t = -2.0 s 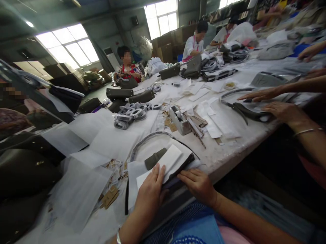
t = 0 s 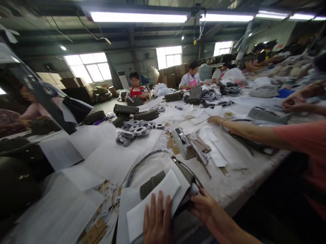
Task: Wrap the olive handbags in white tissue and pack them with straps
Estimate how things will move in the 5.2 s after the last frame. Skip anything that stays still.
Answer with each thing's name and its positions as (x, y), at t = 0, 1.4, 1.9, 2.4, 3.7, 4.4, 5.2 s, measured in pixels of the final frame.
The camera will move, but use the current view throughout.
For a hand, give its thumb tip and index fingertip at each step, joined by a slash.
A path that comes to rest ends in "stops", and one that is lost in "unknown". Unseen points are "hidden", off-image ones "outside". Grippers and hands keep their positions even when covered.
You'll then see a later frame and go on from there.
olive handbag with white wrapping: (155, 200) hidden hidden (168, 189) (152, 198) (159, 199) (154, 197)
white foam tube: (194, 190) hidden hidden (177, 195) hidden hidden hidden
white tissue strip: hidden (217, 168) (212, 195) (209, 242) (175, 161) (169, 164) (170, 169)
right hand: (192, 197)/(186, 186) (217, 165)/(214, 163) (191, 216)/(190, 213) (202, 225)/(196, 212) (178, 161)/(176, 158) (164, 159)/(166, 156) (168, 168)/(165, 168)

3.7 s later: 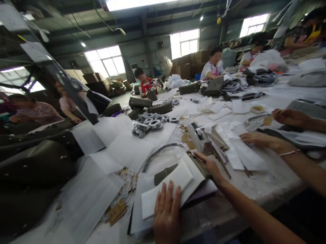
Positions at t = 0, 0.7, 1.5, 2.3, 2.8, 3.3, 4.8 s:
olive handbag with white wrapping: (168, 190) (175, 192) (170, 189) stops
white tissue strip: (192, 156) (184, 158) (186, 164) (191, 178) (190, 177) (191, 177) (193, 181)
left hand: (173, 203)/(179, 188) (188, 207)/(191, 194) (179, 203)/(186, 191) (192, 210)/(186, 183) (193, 203)/(189, 185) (202, 206)/(191, 185) (197, 201)/(194, 186)
right hand: (195, 156)/(192, 153) (179, 153)/(181, 150) (184, 163)/(181, 162) (205, 204)/(192, 198) (204, 203)/(192, 188) (204, 199)/(194, 190) (218, 227)/(208, 224)

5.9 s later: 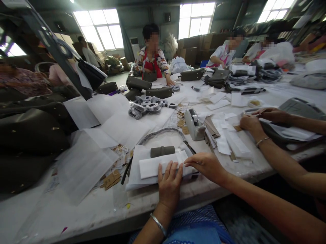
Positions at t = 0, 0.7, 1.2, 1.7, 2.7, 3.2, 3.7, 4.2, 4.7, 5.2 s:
right hand: (186, 163)/(185, 164) (178, 158)/(180, 157) (198, 118)/(198, 122) unknown

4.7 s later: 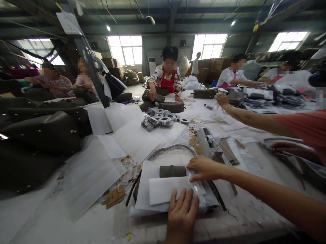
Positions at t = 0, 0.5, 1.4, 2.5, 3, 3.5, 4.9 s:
olive handbag with white wrapping: (173, 188) (174, 189) (178, 180) (172, 168) (174, 172) (173, 171) (167, 161)
white tissue strip: (198, 188) (201, 190) (203, 174) (189, 155) (191, 162) (192, 159) (179, 146)
white tissue strip: hidden hidden hidden (254, 177) (250, 177) (250, 211) hidden
left hand: (198, 206)/(199, 198) (196, 204)/(198, 197) (159, 199)/(171, 186) (160, 195)/(160, 183) (159, 196)/(162, 185) (160, 196)/(161, 184) (150, 190)/(146, 177)
right hand: (190, 177)/(186, 166) (187, 177)/(190, 175) (210, 191)/(203, 182) unknown

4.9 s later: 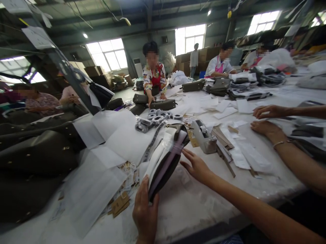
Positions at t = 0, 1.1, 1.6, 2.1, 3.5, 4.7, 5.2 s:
olive handbag with white wrapping: (164, 159) (203, 194) (199, 192) (196, 190) (196, 188) (200, 183) (202, 184)
white tissue strip: (173, 142) (233, 191) (230, 191) hidden hidden (223, 177) (223, 177)
white tissue strip: hidden (176, 164) (172, 162) (168, 185) (183, 204) (184, 199) (185, 197)
left hand: (152, 191)/(146, 179) (189, 227)/(197, 216) (189, 223)/(197, 212) (188, 218)/(195, 208) (184, 218)/(190, 204) (183, 212)/(189, 198) (189, 212)/(190, 197)
right hand: (180, 164)/(177, 152) (176, 159)/(176, 156) (168, 151)/(169, 153) (176, 176)/(173, 172) (177, 174)/(177, 178) (205, 222)/(199, 224) (211, 229)/(203, 229)

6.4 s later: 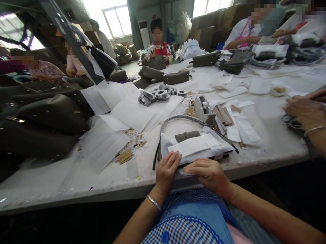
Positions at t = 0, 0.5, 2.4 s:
right hand: (192, 171)/(184, 173) (178, 152)/(179, 152) (202, 104)/(202, 106)

